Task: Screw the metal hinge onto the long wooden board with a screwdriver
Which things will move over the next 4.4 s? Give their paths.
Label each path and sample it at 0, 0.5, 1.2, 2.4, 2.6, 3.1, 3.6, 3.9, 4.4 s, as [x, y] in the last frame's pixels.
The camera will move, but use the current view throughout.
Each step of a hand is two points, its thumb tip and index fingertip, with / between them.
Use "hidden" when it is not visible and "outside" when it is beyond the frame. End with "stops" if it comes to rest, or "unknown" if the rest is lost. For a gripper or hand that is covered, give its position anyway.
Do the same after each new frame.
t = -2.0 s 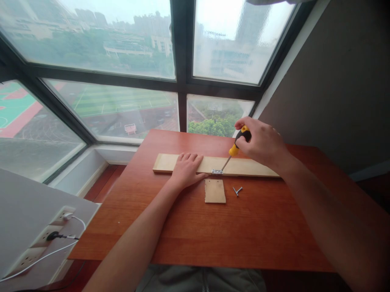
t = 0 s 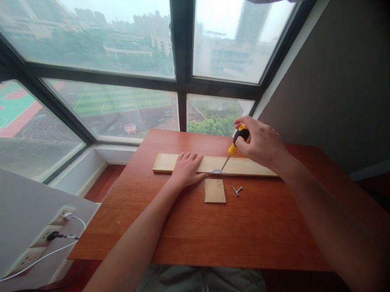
yellow and black screwdriver: [235, 145] [234, 145] [235, 145] [235, 145] [236, 145] [236, 145] [235, 145] [236, 145] [252, 145]
right hand: [239, 138]/[235, 126] [240, 140]/[235, 125] [235, 136]/[234, 126] [238, 138]/[235, 127] [236, 134]/[235, 127] [241, 139]/[233, 125] [240, 139]/[234, 126] [234, 135]/[236, 125] [254, 130]/[252, 122]

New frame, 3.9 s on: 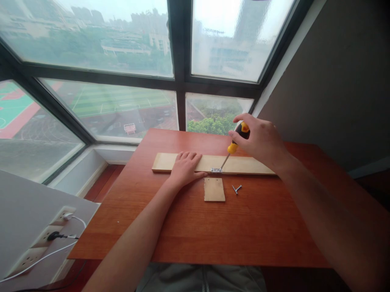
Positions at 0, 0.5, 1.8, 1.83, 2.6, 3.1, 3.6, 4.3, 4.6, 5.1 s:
yellow and black screwdriver: [235, 144] [250, 144] [239, 173] [239, 173] [246, 188] [246, 188] [239, 176] [214, 165] stops
silver screw: [221, 169] hidden [231, 176] [232, 177] [237, 188] [239, 190] stops
right hand: [232, 134]/[234, 124] [253, 128]/[251, 121] [234, 174]/[235, 176] [235, 175]/[236, 177] [243, 188]/[244, 190] [241, 189]/[244, 191] [232, 175]/[235, 178] [212, 168]/[215, 169] [212, 171]/[213, 169] [212, 171]/[212, 171]

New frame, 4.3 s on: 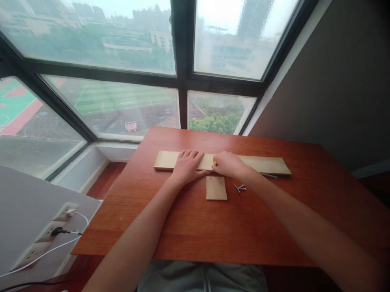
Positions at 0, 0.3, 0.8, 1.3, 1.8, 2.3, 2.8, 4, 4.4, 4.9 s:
yellow and black screwdriver: [216, 164] [214, 164] [215, 164] [215, 165] [214, 166] [215, 165] [214, 163] [224, 162] [221, 161] [224, 161]
left hand: [209, 173]/[205, 155] [208, 173]/[205, 155] [209, 173]/[205, 155] [211, 171]/[204, 154] [212, 171]/[207, 155] [214, 172]/[209, 155] [213, 170]/[210, 156] [215, 171]/[210, 157] [216, 172]/[216, 159] [216, 168]/[214, 169]

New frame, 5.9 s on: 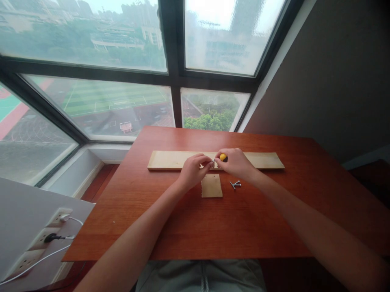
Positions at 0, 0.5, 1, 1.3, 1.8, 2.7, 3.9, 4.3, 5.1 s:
yellow and black screwdriver: [224, 157] [224, 156] [223, 157] [223, 159] [220, 162] [245, 185] [284, 170] [277, 162] [257, 176]
long wooden board: [213, 156] [213, 156] [213, 156] [213, 156] [213, 156] [213, 156] [213, 156] [213, 156] [220, 160]
metal hinge: [214, 165] [213, 165] [213, 165] [213, 165] [213, 167] [208, 165] [220, 173] [223, 181] [214, 179]
silver screw: hidden [215, 161] [215, 161] [215, 161] [213, 161] [236, 182] [231, 178] stops
left hand: [213, 163]/[213, 166] [215, 162]/[214, 164] [214, 161]/[213, 164] [213, 160]/[212, 164] [213, 162]/[211, 166] [209, 160]/[208, 165] [219, 171]/[220, 170] [219, 178]/[218, 176] [208, 165]/[208, 155]
right hand: [217, 160]/[216, 161] [217, 157]/[217, 159] [216, 159]/[217, 160] [216, 159]/[218, 161] [215, 161]/[216, 162] [240, 184]/[242, 186] [269, 153]/[267, 137] [281, 138]/[277, 136] [261, 178]/[253, 171]

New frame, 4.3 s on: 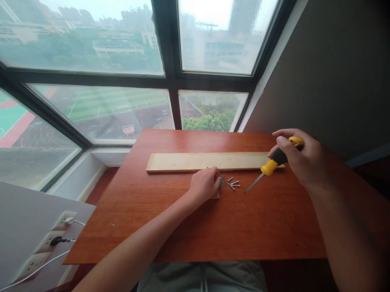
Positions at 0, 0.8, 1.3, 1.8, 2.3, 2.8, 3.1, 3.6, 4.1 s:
yellow and black screwdriver: [274, 162] [256, 176] [255, 177] [250, 178] [250, 178] [247, 176] [249, 174] [249, 174] [235, 170]
long wooden board: [216, 161] [217, 161] [192, 156] [164, 153] stops
metal hinge: [222, 182] [212, 180] [212, 180] [212, 180] [212, 180] [212, 180] [212, 180] [211, 178] hidden
left hand: [218, 179]/[217, 177] [207, 166]/[206, 156] [183, 159]/[183, 150] [158, 156]/[158, 147] [198, 184]/[199, 173] [175, 182]/[185, 169] [244, 203]/[251, 189] [240, 187]/[243, 187] [195, 173]/[195, 165]
right hand: [277, 137]/[273, 135] [259, 179]/[252, 172] [251, 176]/[250, 178] [246, 178]/[245, 176] [246, 178]/[244, 176] [243, 177]/[243, 175] [245, 176]/[244, 172] [245, 175]/[245, 172] [232, 173]/[232, 170]

